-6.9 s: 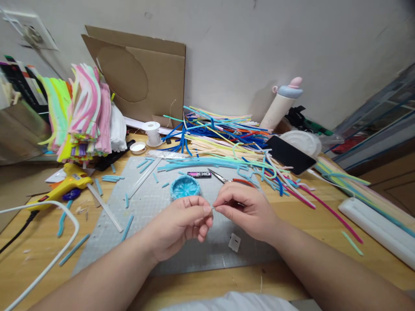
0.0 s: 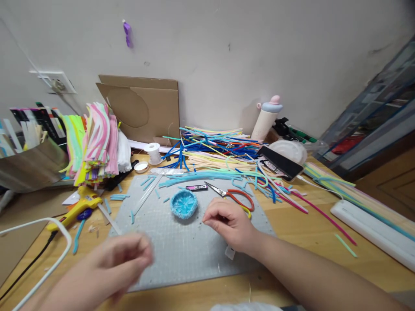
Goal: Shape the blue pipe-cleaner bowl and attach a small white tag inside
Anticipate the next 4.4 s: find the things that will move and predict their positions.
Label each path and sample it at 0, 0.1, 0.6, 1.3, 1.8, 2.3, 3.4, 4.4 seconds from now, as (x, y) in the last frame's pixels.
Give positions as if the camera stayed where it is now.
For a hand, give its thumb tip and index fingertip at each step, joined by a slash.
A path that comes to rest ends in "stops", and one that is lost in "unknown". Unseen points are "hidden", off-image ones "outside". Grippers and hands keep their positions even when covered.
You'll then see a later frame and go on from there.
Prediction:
small thin whitish strand: (201, 223) (200, 225) (204, 209) (205, 217) (203, 222) (203, 219) (206, 223) (204, 218)
right hand: (205, 219)/(204, 226) (204, 221)/(202, 228) (209, 209)/(207, 211) (210, 220)/(205, 220) (206, 222)/(206, 225) (207, 219)/(207, 224) (209, 220)/(207, 227) (208, 220)/(205, 221)

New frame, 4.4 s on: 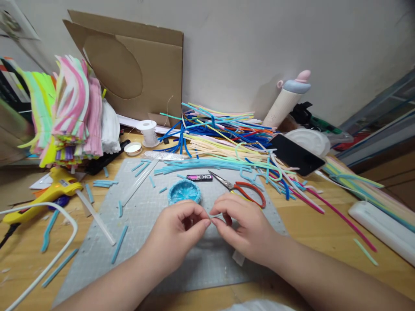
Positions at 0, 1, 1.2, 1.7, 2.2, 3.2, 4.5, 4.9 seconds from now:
small thin whitish strand: (211, 218) (210, 213) (208, 214) (207, 216) (207, 213) (212, 218) (215, 227) (214, 228)
left hand: (210, 220)/(209, 228) (210, 210)/(203, 213) (210, 208)/(202, 210) (209, 209)/(202, 211) (207, 207)/(202, 214) (211, 216)/(211, 214) (210, 223)/(210, 231) (207, 226)/(211, 228)
right hand: (216, 220)/(212, 223) (218, 217)/(213, 219) (214, 218)/(209, 222) (212, 220)/(211, 225) (210, 221)/(210, 220) (213, 221)/(220, 228) (217, 233)/(224, 232) (217, 233)/(225, 234)

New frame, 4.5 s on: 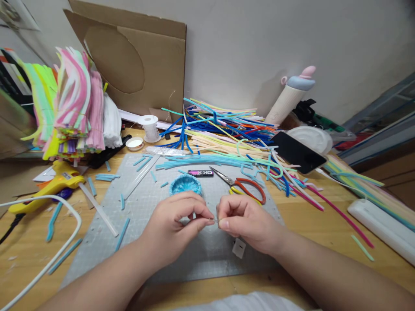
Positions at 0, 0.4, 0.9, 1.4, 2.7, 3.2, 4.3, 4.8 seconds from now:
small thin whitish strand: (216, 220) (215, 221) (214, 219) (205, 201) (211, 215) (213, 220) (216, 238) (215, 241)
left hand: (211, 216)/(211, 223) (208, 218)/(212, 220) (219, 214)/(212, 215) (204, 198)/(201, 200) (212, 208)/(212, 215) (212, 214)/(208, 222) (220, 243)/(218, 246) (218, 251)/(214, 250)
right hand: (217, 225)/(224, 225) (218, 225)/(226, 227) (217, 216)/(220, 231) (213, 216)/(205, 207) (219, 220)/(213, 223) (219, 222)/(215, 230) (215, 243)/(220, 239) (217, 243)/(211, 243)

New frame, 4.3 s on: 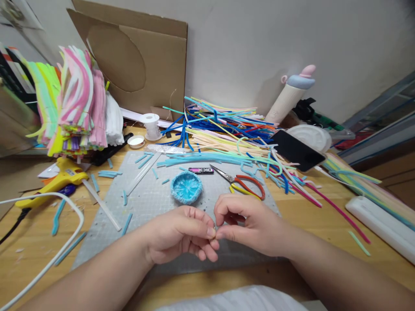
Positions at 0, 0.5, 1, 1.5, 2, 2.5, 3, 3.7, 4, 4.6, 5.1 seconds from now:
small thin whitish strand: (216, 231) (215, 233) (216, 231) (217, 209) (217, 210) (215, 211) (215, 206) (213, 215) (215, 221) stops
left hand: (220, 235)/(218, 238) (217, 242)/(214, 242) (218, 232)/(213, 236) (211, 211)/(210, 214) (212, 211)/(213, 214) (205, 210)/(210, 216) (212, 214)/(210, 204) (215, 219)/(210, 224) (220, 225)/(216, 225) (216, 227)/(210, 229) (218, 229)/(210, 233)
right hand: (215, 235)/(219, 232) (217, 235)/(211, 235) (217, 231)/(217, 235) (225, 210)/(226, 219) (224, 212)/(224, 220) (224, 214)/(222, 222) (223, 211)/(224, 218) (220, 215)/(213, 218) (219, 219)/(217, 225) (219, 219)/(215, 222) (220, 223)/(215, 227)

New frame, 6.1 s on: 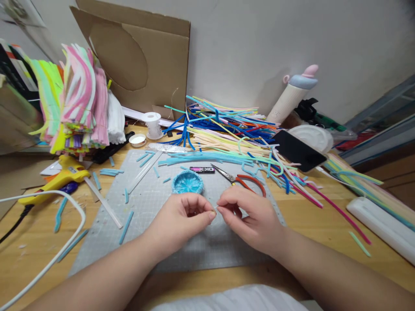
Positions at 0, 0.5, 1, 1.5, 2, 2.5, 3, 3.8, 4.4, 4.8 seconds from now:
small thin whitish strand: (216, 210) (216, 212) (213, 206) (211, 202) (212, 207) (213, 207) (214, 208) (218, 199) (216, 206) (215, 208)
left hand: (221, 217)/(213, 218) (219, 219)/(215, 223) (218, 207)/(211, 211) (211, 197)/(206, 202) (213, 201)/(208, 206) (215, 205)/(209, 210) (220, 207)/(214, 210) (208, 205)/(216, 199) (213, 207)/(211, 209) (211, 206)/(211, 212)
right hand: (222, 210)/(220, 213) (220, 212)/(218, 216) (225, 210)/(212, 211) (216, 210)/(213, 206) (214, 208)/(215, 212) (213, 209)/(215, 219) (213, 210)/(216, 216) (223, 205)/(223, 213) (221, 210)/(222, 221) (220, 212)/(222, 223)

